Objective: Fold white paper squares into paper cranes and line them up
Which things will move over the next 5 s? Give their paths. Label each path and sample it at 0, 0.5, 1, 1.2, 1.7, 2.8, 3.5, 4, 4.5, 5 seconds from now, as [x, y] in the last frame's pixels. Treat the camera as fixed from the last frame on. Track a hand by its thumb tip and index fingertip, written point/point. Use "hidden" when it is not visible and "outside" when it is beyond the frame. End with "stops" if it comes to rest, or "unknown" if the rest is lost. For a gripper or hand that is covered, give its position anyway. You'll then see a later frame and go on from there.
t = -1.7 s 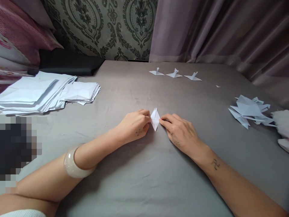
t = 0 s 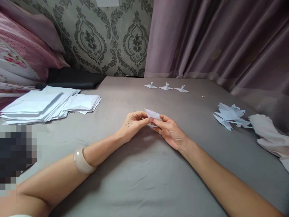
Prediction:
partly folded white paper crane: [153, 116] [153, 120] [151, 122] [150, 122] [150, 122] [150, 121] [150, 122] [151, 123] [151, 128] [151, 129]
left hand: [154, 119]/[153, 119] [148, 121]/[151, 123] [147, 127]/[148, 129] [148, 125]/[147, 129] [148, 123]/[144, 127] [148, 126]/[152, 127] [150, 125]/[151, 127] [149, 125]/[148, 120] [150, 129]/[146, 122] [150, 127]/[150, 129]
right hand: [155, 120]/[154, 119] [160, 121]/[154, 121] [155, 129]/[154, 131] [154, 127]/[154, 130] [153, 124]/[155, 129] [153, 125]/[149, 124] [153, 124]/[148, 124] [153, 129]/[155, 121] [153, 131]/[155, 134] [153, 129]/[152, 129]

